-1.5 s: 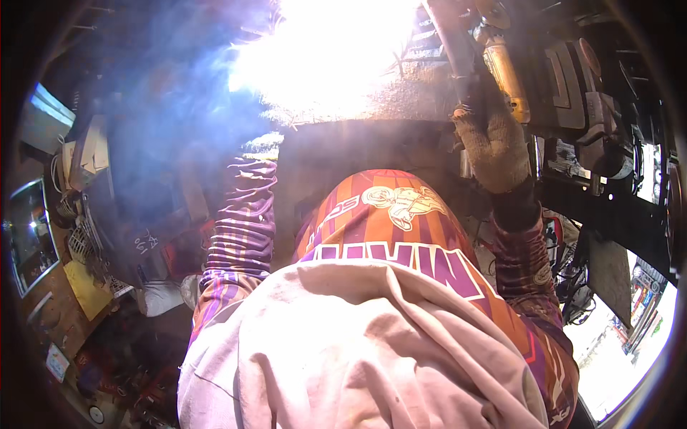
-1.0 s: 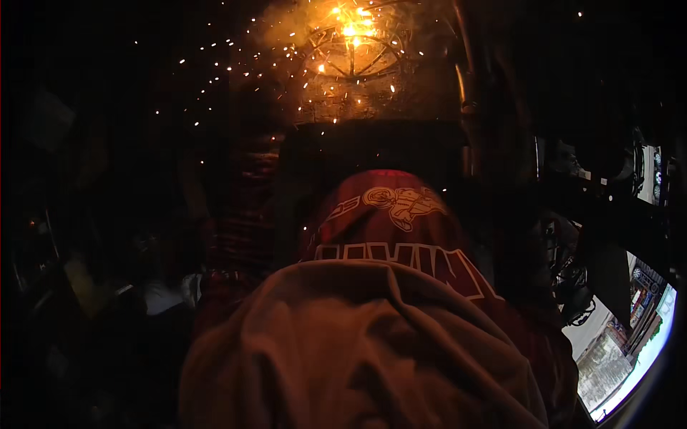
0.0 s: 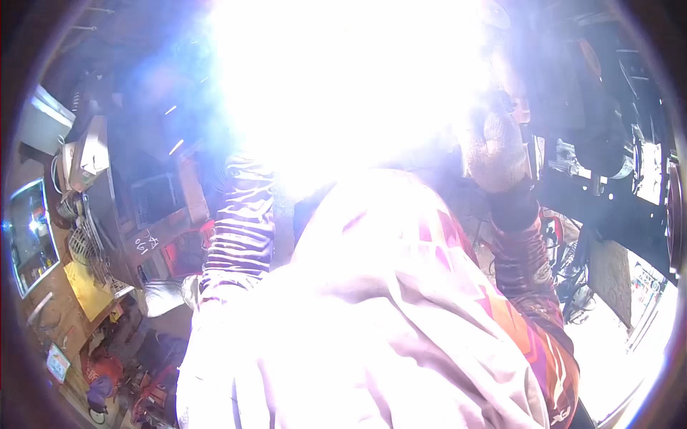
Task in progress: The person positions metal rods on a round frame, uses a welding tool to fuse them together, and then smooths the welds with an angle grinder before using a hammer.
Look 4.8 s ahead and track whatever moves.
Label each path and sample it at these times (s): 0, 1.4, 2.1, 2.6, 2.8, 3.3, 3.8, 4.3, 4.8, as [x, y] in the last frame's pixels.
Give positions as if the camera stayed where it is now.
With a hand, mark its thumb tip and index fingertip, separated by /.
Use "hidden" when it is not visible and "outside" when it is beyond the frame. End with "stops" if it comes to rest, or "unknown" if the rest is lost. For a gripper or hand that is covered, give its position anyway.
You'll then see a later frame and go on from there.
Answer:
curved metal rod: hidden hidden hidden [341, 39] [352, 39] [351, 43] [345, 49] [352, 46] [355, 48]
left hand: [294, 81]/[296, 65] [274, 81]/[272, 73] [264, 73]/[256, 72] [290, 81]/[281, 76] [301, 78]/[292, 71] [300, 79]/[296, 79] [291, 88]/[284, 80] [300, 81]/[293, 76] [310, 81]/[302, 68]
right hand: [458, 118]/[470, 79] [626, 248]/[624, 233] [583, 175]/[584, 168] [560, 169]/[567, 161] [420, 94]/[430, 71] [394, 70]/[405, 51] [394, 69]/[402, 54] [397, 65]/[404, 54] [403, 67]/[408, 58]

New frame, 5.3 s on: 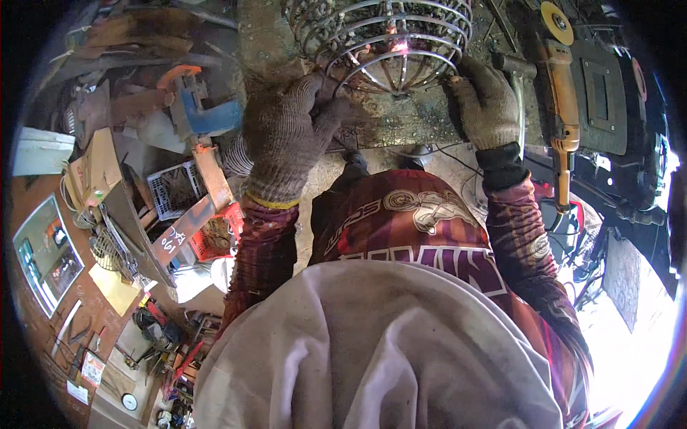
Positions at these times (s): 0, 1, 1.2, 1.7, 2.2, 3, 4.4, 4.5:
orange angle grinder: [561, 102] [561, 102] [561, 102] [561, 102] [561, 102] [550, 92] [444, 212] [442, 211]
left hand: [342, 106]/[329, 87] [355, 94]/[330, 74] [353, 96]/[331, 73] [344, 100]/[312, 62] [330, 113]/[306, 89] [326, 109]/[297, 84] [445, 294]/[461, 245] [442, 292]/[457, 243]
right hand: [454, 79]/[459, 60] [457, 75]/[465, 58] [453, 74]/[460, 57] [447, 73]/[459, 52] [513, 132]/[537, 109] [548, 150]/[551, 138] [417, 299]/[429, 264] [415, 299]/[426, 263]

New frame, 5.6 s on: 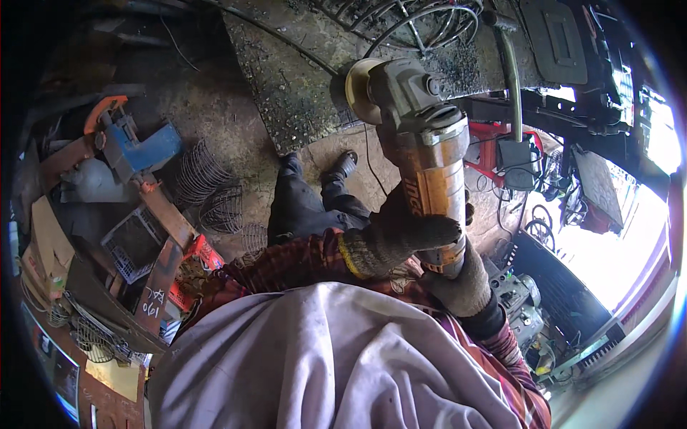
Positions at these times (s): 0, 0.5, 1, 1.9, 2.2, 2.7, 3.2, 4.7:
orange angle grinder: [425, 161] [426, 156] [421, 155] [425, 154] [424, 154] [424, 154] [416, 157] [515, 74]
left hand: [451, 235]/[453, 178] [450, 231]/[451, 172] [452, 225]/[456, 180] [456, 226]/[458, 184] [452, 226]/[455, 176] [455, 224]/[458, 184] [452, 228]/[453, 180] [467, 127]/[451, 103]
right hand: [417, 278]/[432, 231] [416, 273]/[431, 230] [415, 273]/[434, 229] [416, 276]/[432, 230] [417, 274]/[435, 227] [416, 273]/[434, 228] [418, 272]/[434, 224] [511, 154]/[508, 143]

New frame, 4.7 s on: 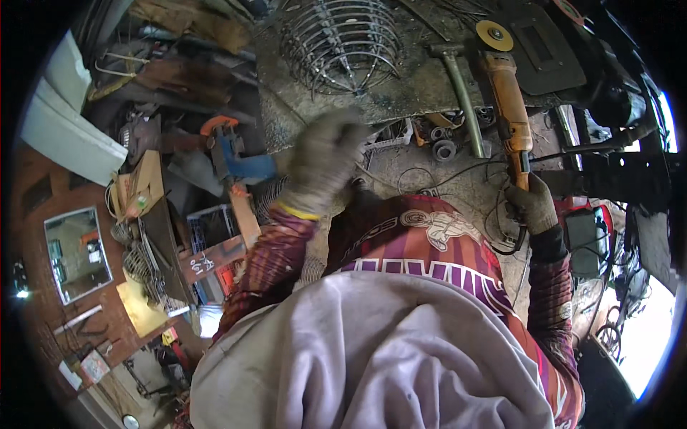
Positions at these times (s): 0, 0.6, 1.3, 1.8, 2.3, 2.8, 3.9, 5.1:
orange angle grinder: [508, 102] [507, 87] [515, 94] [503, 92] stops
left hand: [370, 133]/[361, 120] [322, 102]/[297, 79] [330, 96]/[295, 54] [326, 98]/[288, 51] [326, 101]/[288, 53] [320, 107]/[283, 61] [324, 107]/[287, 62] [319, 101]/[302, 108]
right hand: [509, 189]/[510, 178] [510, 163]/[512, 159] [517, 163]/[529, 157] [446, 144]/[466, 113] [411, 120]/[421, 99] [394, 77]/[400, 61] [392, 75]/[397, 66] [386, 75]/[394, 68]

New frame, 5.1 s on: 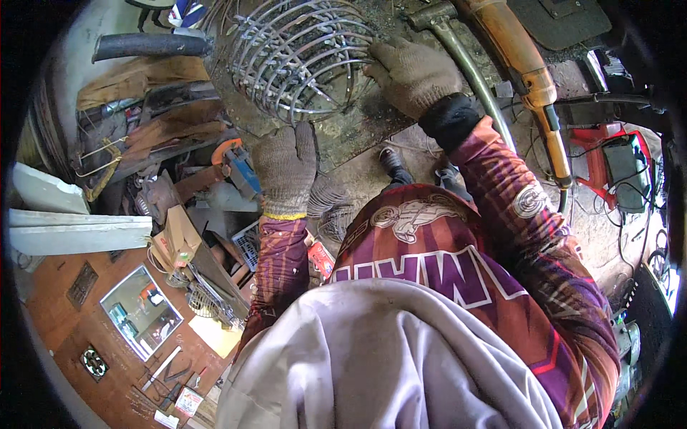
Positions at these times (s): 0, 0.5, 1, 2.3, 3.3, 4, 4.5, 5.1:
left hand: [306, 127]/[292, 139] [306, 128]/[293, 138] [306, 127]/[294, 138] [302, 123]/[286, 123] [304, 125]/[295, 126] stops
right hand: [370, 70]/[377, 54] [374, 73]/[377, 49] [372, 67]/[376, 51] [377, 69]/[385, 62] [381, 64]/[388, 54] [378, 66]/[388, 58] [378, 64]/[388, 54] [380, 63]/[390, 46]

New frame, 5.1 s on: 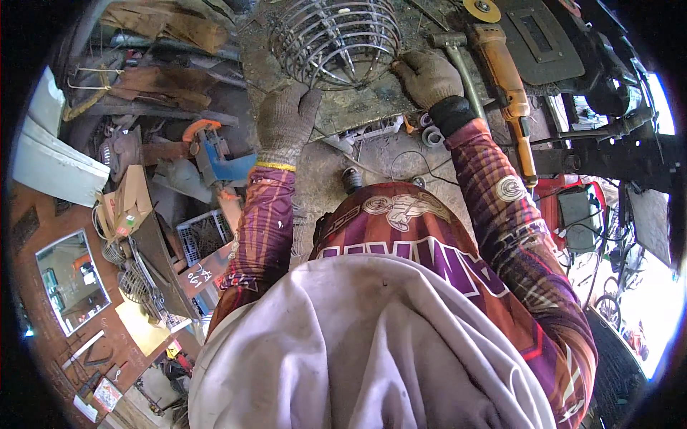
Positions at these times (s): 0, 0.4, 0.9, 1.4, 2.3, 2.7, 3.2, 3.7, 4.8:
orange angle grinder: [505, 79] [505, 79] [502, 78] [505, 73] [413, 128] [400, 125] [392, 116] [383, 109] [397, 152]
left hand: [318, 95]/[306, 95] [298, 100]/[284, 93] [388, 164]/[386, 150] [539, 159]/[518, 116] [472, 180]/[472, 158] [467, 164]/[462, 151] [446, 162]/[452, 157] [464, 143]/[469, 151] [443, 222]/[443, 170]
right hand: [393, 65]/[404, 57] [524, 128]/[545, 116] [521, 150]/[509, 142] [511, 198]/[535, 171] [464, 261]/[473, 218] [472, 254]/[473, 213] [478, 248]/[473, 204] [460, 233]/[462, 197] [441, 283]/[446, 246]

